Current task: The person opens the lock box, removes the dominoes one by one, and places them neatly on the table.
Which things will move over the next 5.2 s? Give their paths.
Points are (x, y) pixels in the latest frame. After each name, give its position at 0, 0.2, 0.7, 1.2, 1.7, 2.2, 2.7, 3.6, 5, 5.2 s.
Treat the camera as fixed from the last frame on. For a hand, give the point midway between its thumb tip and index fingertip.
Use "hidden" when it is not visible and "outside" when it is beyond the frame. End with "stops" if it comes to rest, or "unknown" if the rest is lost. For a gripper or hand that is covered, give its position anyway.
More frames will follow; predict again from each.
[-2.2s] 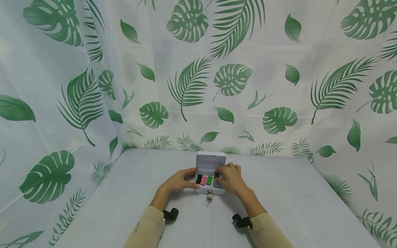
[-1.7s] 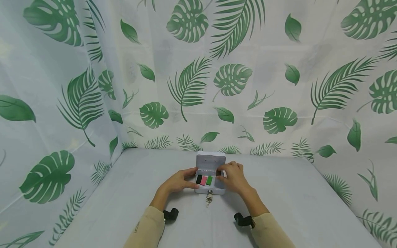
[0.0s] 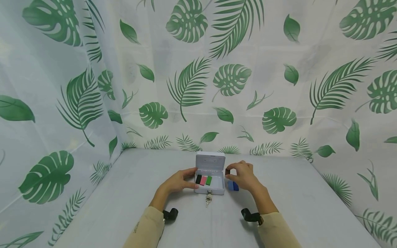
brown domino: (228, 172) (228, 172) (230, 173) (233, 175) (236, 175) (239, 177) (241, 178) (241, 182) stops
right hand: (232, 173) (233, 174) (235, 175) (237, 177) (240, 179) (244, 180) (246, 180) (246, 184) stops

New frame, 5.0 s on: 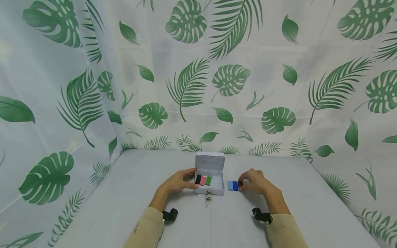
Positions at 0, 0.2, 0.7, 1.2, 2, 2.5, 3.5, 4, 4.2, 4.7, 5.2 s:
right hand: (245, 186) (245, 186) (245, 186) (245, 186) (245, 186) (244, 181) (238, 174) (234, 172) (232, 170) (227, 168) (225, 168)

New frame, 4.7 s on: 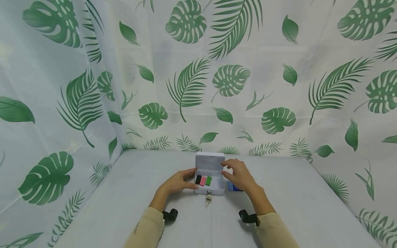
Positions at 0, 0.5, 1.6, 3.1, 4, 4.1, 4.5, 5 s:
right hand: (227, 168) (225, 168) (218, 171) (215, 179) (214, 180) stops

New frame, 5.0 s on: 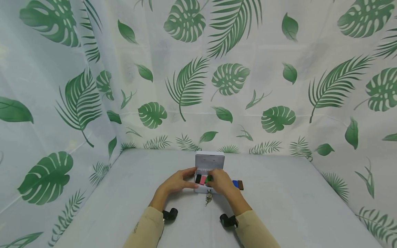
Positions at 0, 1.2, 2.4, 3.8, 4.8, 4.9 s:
green domino: (210, 178) (209, 179) (210, 178) (215, 174) (221, 173) (221, 173)
right hand: (213, 180) (213, 183) (215, 178) (220, 175) (226, 173) (227, 174)

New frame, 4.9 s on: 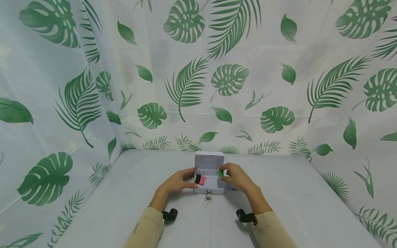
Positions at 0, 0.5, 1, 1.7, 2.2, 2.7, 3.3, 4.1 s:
green domino: (221, 174) (225, 174) (227, 175) (231, 175) (235, 175) (238, 176) (240, 178) (243, 179)
right hand: (227, 174) (231, 174) (233, 175) (236, 175) (240, 175) (243, 177) (245, 178) (248, 180)

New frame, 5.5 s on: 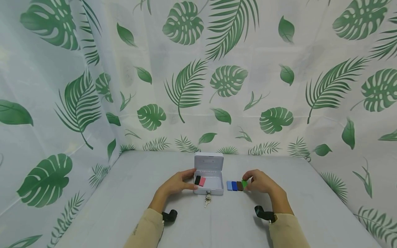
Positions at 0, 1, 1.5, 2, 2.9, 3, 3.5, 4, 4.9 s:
right hand: (250, 185) (250, 186) (250, 187) (250, 187) (249, 184) (248, 182) (243, 173) (235, 169) (226, 167)

